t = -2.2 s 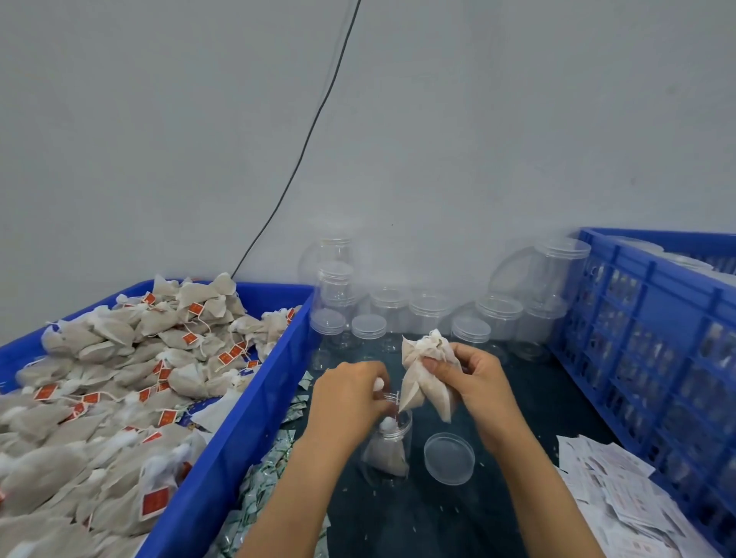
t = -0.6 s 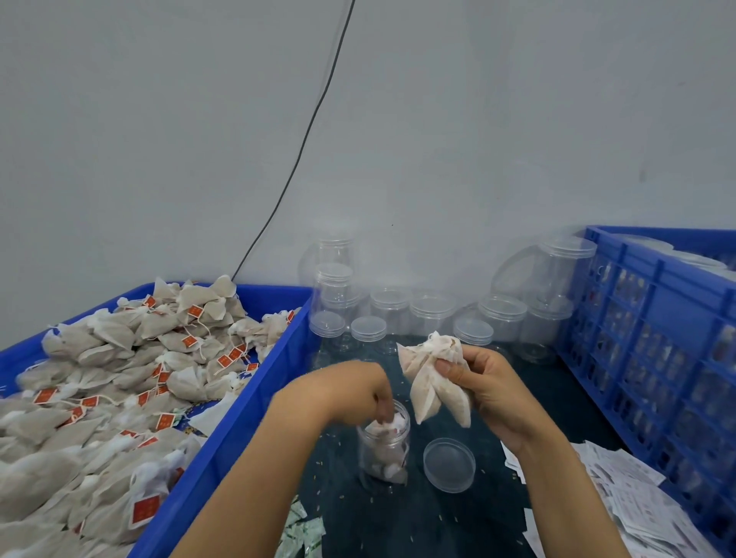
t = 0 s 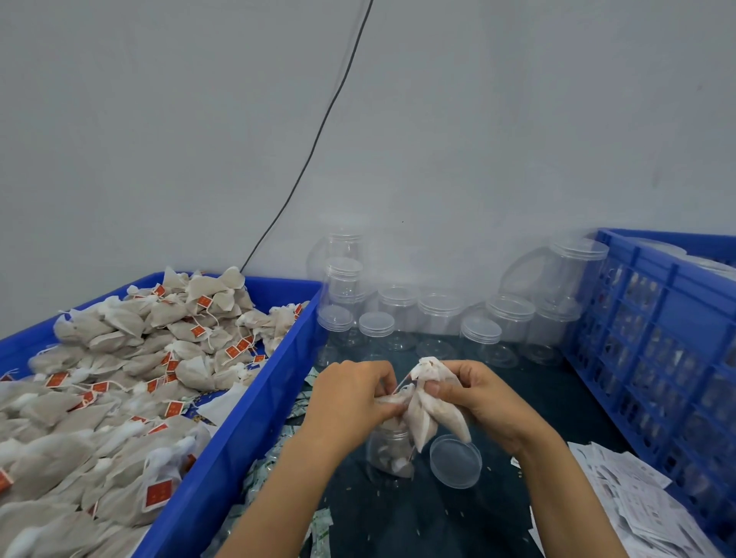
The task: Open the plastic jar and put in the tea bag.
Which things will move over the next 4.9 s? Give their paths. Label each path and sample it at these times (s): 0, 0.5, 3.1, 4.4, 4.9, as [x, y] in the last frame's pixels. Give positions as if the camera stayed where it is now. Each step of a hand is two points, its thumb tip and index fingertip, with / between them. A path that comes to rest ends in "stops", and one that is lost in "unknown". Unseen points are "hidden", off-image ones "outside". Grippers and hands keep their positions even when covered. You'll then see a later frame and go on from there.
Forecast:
small bunch of tea bags: [434, 400] [471, 358] hidden hidden hidden
white tea bag: [396, 400] [399, 421] hidden hidden hidden
small green sachet: hidden hidden hidden [324, 455] [398, 414]
left hand: [417, 393]/[393, 389] [388, 405]/[393, 402] [282, 461]/[305, 423] [347, 462]/[325, 449] [392, 400]/[398, 394]
right hand: [423, 385]/[411, 381] [471, 340]/[464, 334] [237, 352]/[228, 347] [555, 443]/[537, 438] [517, 457]/[516, 439]

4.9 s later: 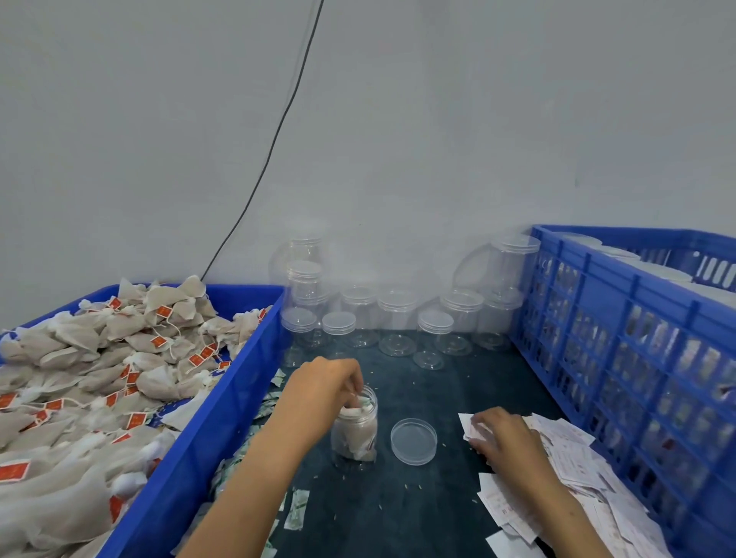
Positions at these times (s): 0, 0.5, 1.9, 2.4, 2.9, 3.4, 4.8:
small clear plastic jar: [354, 428] [354, 428] [354, 421] [354, 427] [355, 426] [358, 423] [375, 436]
small clear jar lid: [414, 442] [414, 442] [414, 442] [414, 442] [414, 442] [414, 442] [388, 405]
white paper label: [473, 426] [471, 425] [473, 413] [348, 416] [357, 419] [360, 412] hidden
left hand: [352, 390]/[358, 384] [347, 394]/[353, 392] [377, 454]/[349, 405] [374, 454]/[356, 401] [374, 452]/[356, 397] [375, 451]/[354, 400] [392, 465]/[369, 416]
right hand: [469, 432]/[468, 417] [471, 426]/[473, 432] [482, 416]/[481, 423] [369, 432]/[365, 431] [393, 413]/[355, 424] [422, 389]/[393, 375] [380, 422]/[368, 387]

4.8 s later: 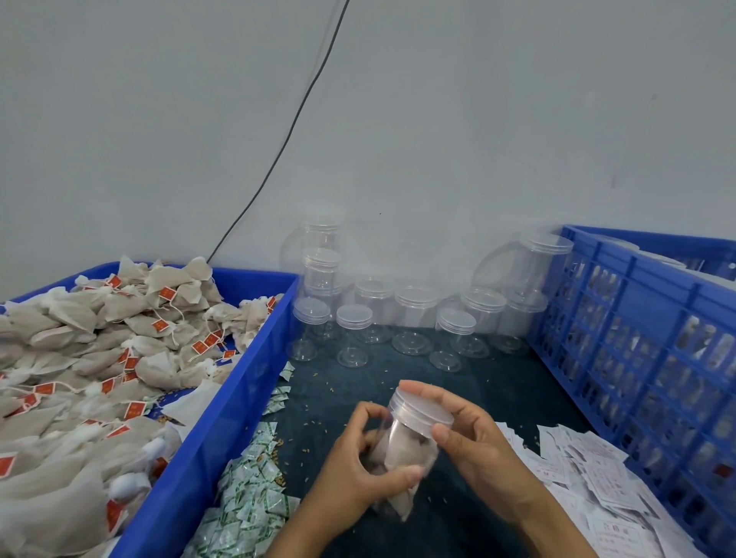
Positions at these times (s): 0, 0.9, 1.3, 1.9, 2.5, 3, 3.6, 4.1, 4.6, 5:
small clear plastic jar: [406, 445] [400, 437] [399, 435] [398, 432] [480, 387] [587, 360] hidden hidden hidden [618, 212]
small clear jar lid: [421, 411] [420, 412] [418, 412] [416, 404] [491, 354] [592, 322] hidden hidden hidden [629, 190]
left hand: [424, 478]/[395, 421] [430, 478]/[393, 413] [428, 476]/[394, 408] [417, 463]/[395, 403] [509, 433]/[455, 353] [646, 404]/[563, 324] unknown
right hand: [418, 432]/[397, 389] [409, 415]/[414, 380] [406, 411]/[418, 378] [396, 420]/[409, 383] [468, 376]/[497, 314] [558, 336]/[593, 274] unknown

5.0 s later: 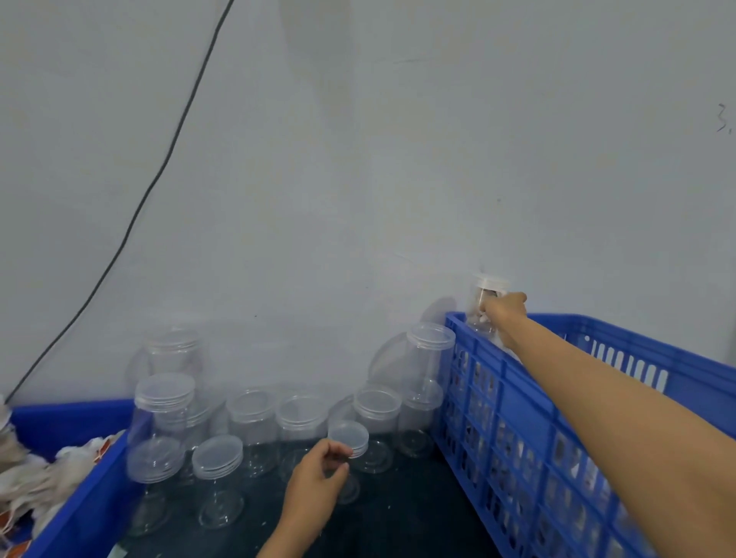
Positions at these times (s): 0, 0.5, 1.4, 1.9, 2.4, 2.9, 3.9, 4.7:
large clear plastic jar: [428, 360] [428, 360] [405, 361] outside outside outside outside outside
large clear jar lid: [430, 335] [430, 335] [414, 332] [282, 550] outside outside outside outside
left hand: [342, 473]/[349, 462] [362, 407]/[363, 388] [423, 386]/[380, 339] outside/[220, 554] outside outside outside outside
right hand: [484, 305]/[506, 303] [447, 333]/[454, 312] [411, 385]/[433, 345] outside/[318, 482] outside outside outside outside

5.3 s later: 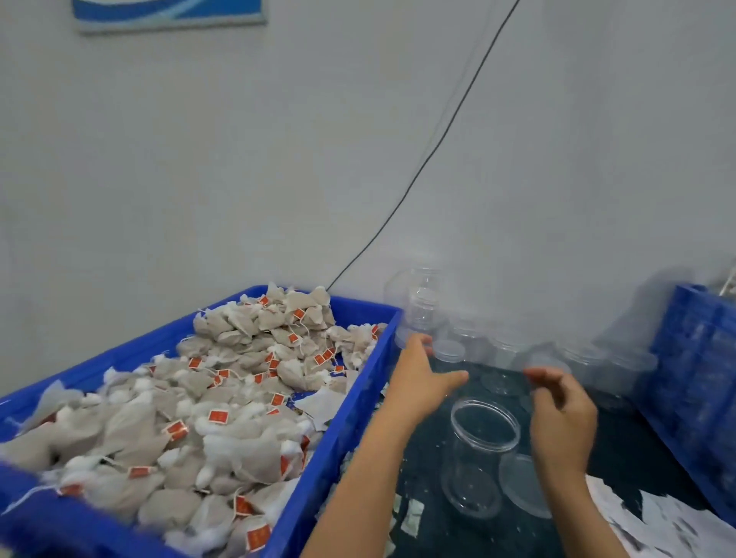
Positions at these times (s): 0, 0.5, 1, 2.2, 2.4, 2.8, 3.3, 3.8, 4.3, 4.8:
bunch of red-tagged tea bags: hidden hidden [222, 452] [272, 389] [306, 370] [269, 393] [302, 390] [305, 390] [267, 409] [276, 402]
left hand: [466, 372]/[434, 335] [294, 386]/[292, 371] [232, 385]/[246, 388] [266, 391]/[262, 342] [268, 433]/[273, 408] [264, 374]/[258, 364] [253, 404]/[252, 389] [254, 386]/[232, 398] [253, 380]/[255, 376] [217, 490]/[226, 460]
right hand: [537, 390]/[523, 368] [336, 362]/[315, 361] [207, 483]/[201, 428] [263, 371]/[242, 368] [313, 353]/[304, 342] [251, 366]/[259, 357] [300, 352]/[295, 359] [308, 348]/[305, 355] [258, 381]/[248, 395] [272, 366]/[266, 383]

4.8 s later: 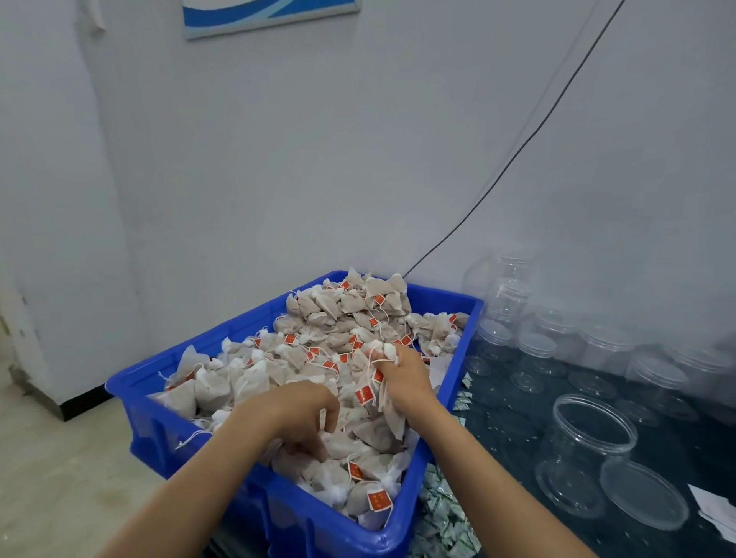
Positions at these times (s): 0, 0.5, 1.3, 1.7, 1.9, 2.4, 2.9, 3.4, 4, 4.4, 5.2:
bunch of red-tagged tea bags: [378, 380] [557, 325] [676, 404] [673, 411] [678, 414] [673, 406] [650, 407] [670, 403] [656, 404] [637, 397] [586, 378]
red-tagged tea bag: hidden [486, 323] [591, 439] [596, 463] [596, 463] [596, 463] [596, 463] [596, 463] hidden hidden hidden
left hand: [329, 453]/[333, 428] [477, 308]/[474, 305] [602, 403]/[577, 405] [629, 396]/[635, 375] [612, 403]/[623, 387] [620, 416]/[605, 410] [628, 390]/[629, 377] [598, 403]/[607, 387] [605, 421]/[589, 422] [635, 410]/[620, 374] [576, 379]/[574, 384]
right hand: [372, 346]/[369, 361] [556, 284]/[544, 303] [672, 363]/[658, 369] [640, 367]/[633, 379] [650, 366]/[637, 385] [654, 354]/[634, 369] [631, 362]/[608, 362] [663, 356]/[640, 344] [652, 346]/[624, 348] [661, 346]/[625, 349] [603, 371]/[598, 371]

